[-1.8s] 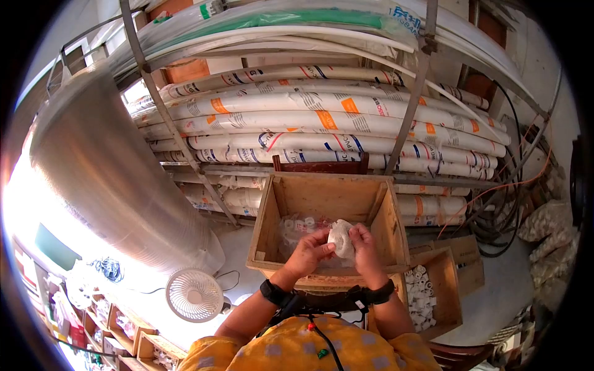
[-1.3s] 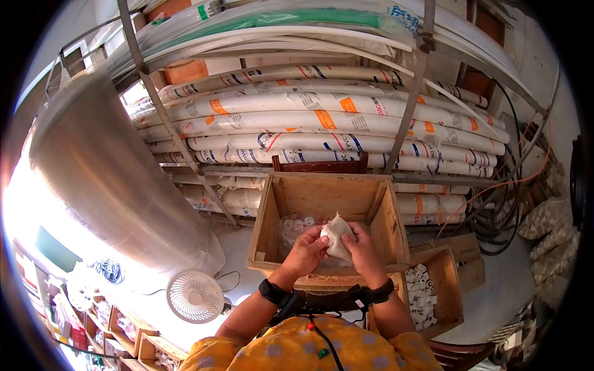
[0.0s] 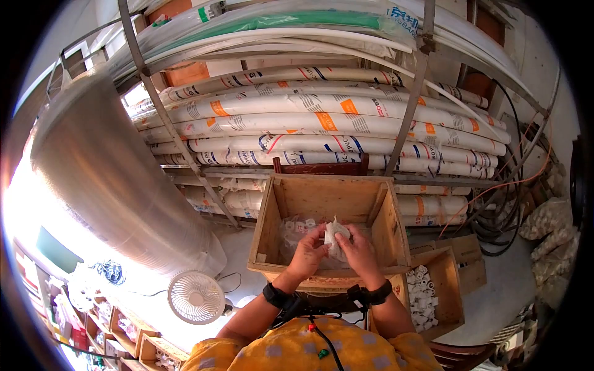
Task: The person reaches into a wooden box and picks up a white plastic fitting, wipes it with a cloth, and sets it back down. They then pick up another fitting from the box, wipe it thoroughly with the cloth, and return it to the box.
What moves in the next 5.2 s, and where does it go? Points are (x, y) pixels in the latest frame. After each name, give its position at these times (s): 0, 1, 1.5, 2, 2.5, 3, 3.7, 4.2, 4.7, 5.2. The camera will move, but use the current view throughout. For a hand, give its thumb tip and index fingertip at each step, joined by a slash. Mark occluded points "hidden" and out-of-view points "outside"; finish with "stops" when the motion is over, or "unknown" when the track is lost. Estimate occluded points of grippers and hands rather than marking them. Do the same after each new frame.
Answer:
left hand: (331, 244)/(332, 228) (334, 243)/(335, 233) (335, 246)/(334, 230) (337, 245)/(337, 235) (326, 238)/(333, 230) (321, 234)/(328, 224) (322, 234)/(332, 227) (331, 243)/(338, 233) (322, 235)/(334, 232) (320, 232)/(332, 231)
right hand: (339, 234)/(340, 229) (344, 233)/(342, 230) (345, 230)/(342, 231) (349, 230)/(346, 230) (345, 235)/(342, 230) (340, 239)/(341, 229) (328, 248)/(332, 230) (340, 238)/(342, 233) (338, 238)/(339, 230) (331, 243)/(338, 230)

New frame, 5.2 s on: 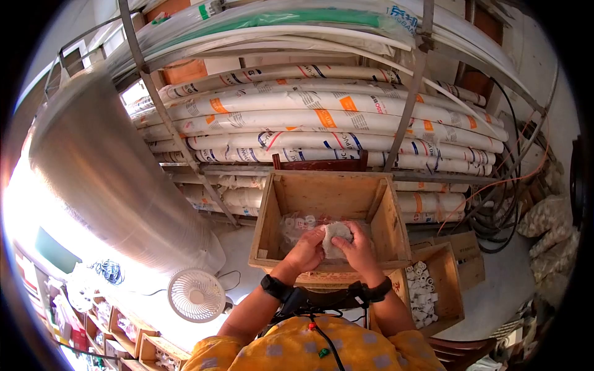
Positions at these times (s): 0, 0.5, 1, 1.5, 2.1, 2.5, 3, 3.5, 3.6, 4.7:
off-white wiping cloth: (336, 237) (339, 233) (342, 232) (338, 231) (343, 229) (343, 230) (340, 230) (345, 229) (348, 228) (343, 229)
left hand: (321, 226)/(333, 226) (326, 229)/(335, 229) (330, 229)/(339, 230) (323, 226)/(334, 226) (327, 231)/(338, 233) (327, 230)/(338, 230) (326, 229)/(337, 228) (333, 233)/(341, 231) (334, 234)/(342, 230) (325, 227)/(335, 230)
right hand: (333, 238)/(339, 224) (343, 231)/(343, 225) (343, 230)/(342, 226) (335, 235)/(342, 219) (344, 230)/(345, 223) (342, 232)/(343, 226) (337, 235)/(343, 223) (345, 230)/(345, 226) (346, 228)/(346, 225) (336, 237)/(344, 223)

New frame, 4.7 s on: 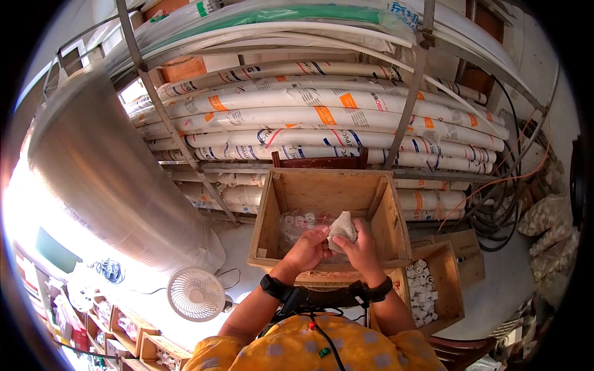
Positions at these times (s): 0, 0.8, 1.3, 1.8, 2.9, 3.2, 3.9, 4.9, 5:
left hand: (325, 226)/(335, 229) (325, 226)/(336, 230) (336, 241)/(344, 236) (331, 237)/(342, 230) (329, 231)/(337, 227) (336, 239)/(342, 231) stops
right hand: (336, 236)/(344, 222) (340, 234)/(342, 221) (357, 225)/(350, 217) (353, 231)/(347, 211) (333, 235)/(335, 219) (347, 227)/(340, 223) stops

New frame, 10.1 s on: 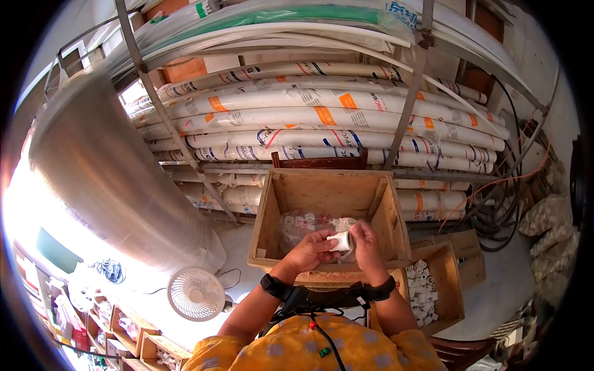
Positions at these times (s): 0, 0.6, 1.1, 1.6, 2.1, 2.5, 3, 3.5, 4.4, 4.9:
off-white wiping cloth: (344, 225) (354, 217) (340, 251) (341, 251) (363, 223) (350, 227) stops
white plastic pipe fitting: (339, 241) (340, 243) (338, 219) (346, 211) (321, 207) (339, 222) (336, 228) stops
left hand: (335, 237)/(342, 236) (338, 242)/(341, 237) (323, 216)/(339, 212) (331, 205)/(351, 204) (307, 199)/(323, 203) (337, 226)/(337, 221) (339, 236)/(338, 221) (340, 237)/(340, 225) (345, 239)/(343, 229) (343, 233)/(343, 231)
right hand: (354, 225)/(347, 228) (369, 218)/(358, 215) (355, 225)/(348, 220) (336, 240)/(327, 228) (360, 238)/(367, 221) (343, 235)/(343, 222) (351, 227)/(346, 221) stops

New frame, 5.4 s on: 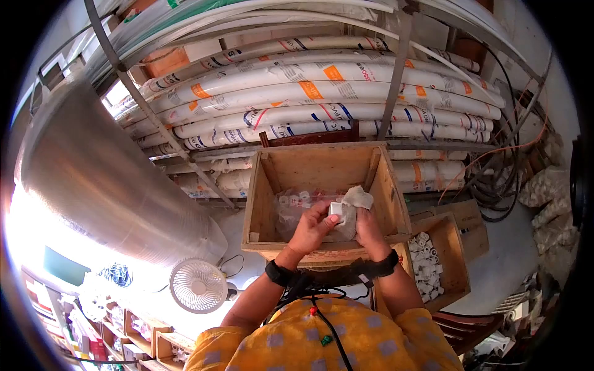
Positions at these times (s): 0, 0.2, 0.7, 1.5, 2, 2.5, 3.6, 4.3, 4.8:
left hand: (338, 214)/(341, 206) (334, 212)/(336, 200) (329, 207)/(335, 200) (336, 215)/(335, 198) (338, 214)/(339, 198) (332, 212)/(333, 195) (334, 220)/(334, 199) stops

